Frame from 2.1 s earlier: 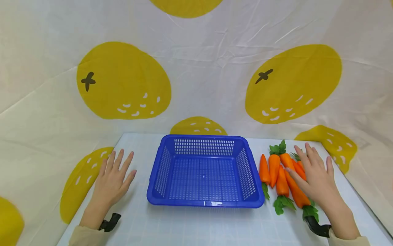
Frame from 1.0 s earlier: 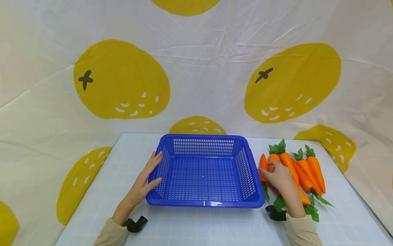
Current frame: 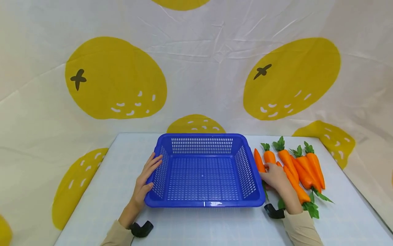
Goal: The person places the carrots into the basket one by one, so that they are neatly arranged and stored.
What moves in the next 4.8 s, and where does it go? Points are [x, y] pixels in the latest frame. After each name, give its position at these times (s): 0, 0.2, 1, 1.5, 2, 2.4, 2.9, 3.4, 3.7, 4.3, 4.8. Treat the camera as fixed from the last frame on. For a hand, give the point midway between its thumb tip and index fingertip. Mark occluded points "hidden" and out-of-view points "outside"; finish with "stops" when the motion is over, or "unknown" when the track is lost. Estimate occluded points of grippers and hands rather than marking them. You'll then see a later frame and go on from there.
orange toy carrot with green leaves: [260, 163] [260, 162] [269, 154] [271, 148] [260, 134] [240, 123] [207, 121] [181, 135] [176, 148] [174, 166] [173, 170]
right hand: [262, 170] [262, 168] [272, 157] [274, 150] [264, 134] [241, 122] [205, 123] [179, 140] [175, 157] [170, 178] [171, 179]

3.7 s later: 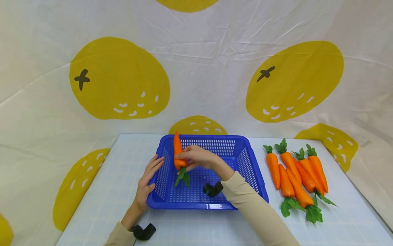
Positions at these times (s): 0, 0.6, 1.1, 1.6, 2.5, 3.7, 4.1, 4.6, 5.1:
orange toy carrot with green leaves: [178, 150] [176, 168] [175, 172] stops
right hand: [177, 159] [172, 180] [173, 181] [172, 183] [174, 174] [254, 146] [282, 140] [280, 150] [273, 156]

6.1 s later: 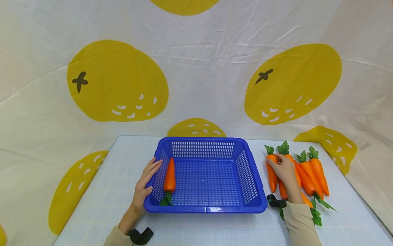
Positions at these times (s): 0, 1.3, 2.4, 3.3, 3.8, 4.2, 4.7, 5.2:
orange toy carrot with green leaves: [272, 172] [274, 164] [226, 140] [190, 143] [180, 159] [180, 169] [180, 177] [180, 179]
right hand: [273, 158] [275, 145] [224, 122] [190, 126] [179, 144] [177, 155] [177, 165] [177, 167]

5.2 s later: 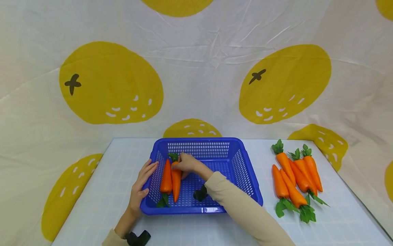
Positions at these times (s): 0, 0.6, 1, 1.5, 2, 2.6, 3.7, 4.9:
orange toy carrot with green leaves: [279, 183] [279, 183] [279, 183] [279, 183] [279, 183] [279, 183] [277, 182] [272, 172]
right hand: [174, 168] [175, 165] [178, 155] [181, 141] [202, 136] [257, 143] [281, 187] [274, 174]

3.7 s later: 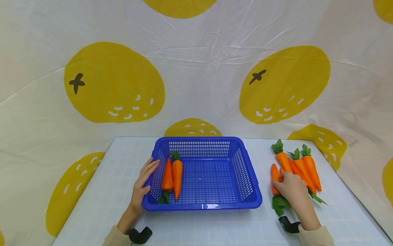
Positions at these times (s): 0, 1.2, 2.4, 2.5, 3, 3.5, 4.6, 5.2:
orange toy carrot with green leaves: [276, 180] [270, 171] [243, 133] [237, 131] [210, 129] [199, 139] [189, 169] [191, 176]
right hand: [279, 186] [273, 173] [244, 135] [237, 133] [209, 131] [198, 141] [187, 165] [187, 174]

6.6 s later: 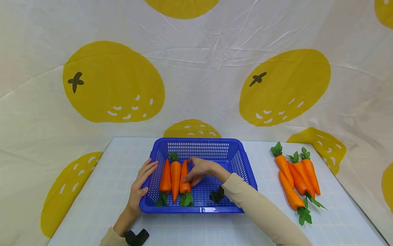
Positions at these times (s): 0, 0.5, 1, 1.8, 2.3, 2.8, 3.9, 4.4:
right hand: [184, 173] [188, 162] [200, 149] [254, 148] [276, 142] [282, 152] [280, 163] [283, 155]

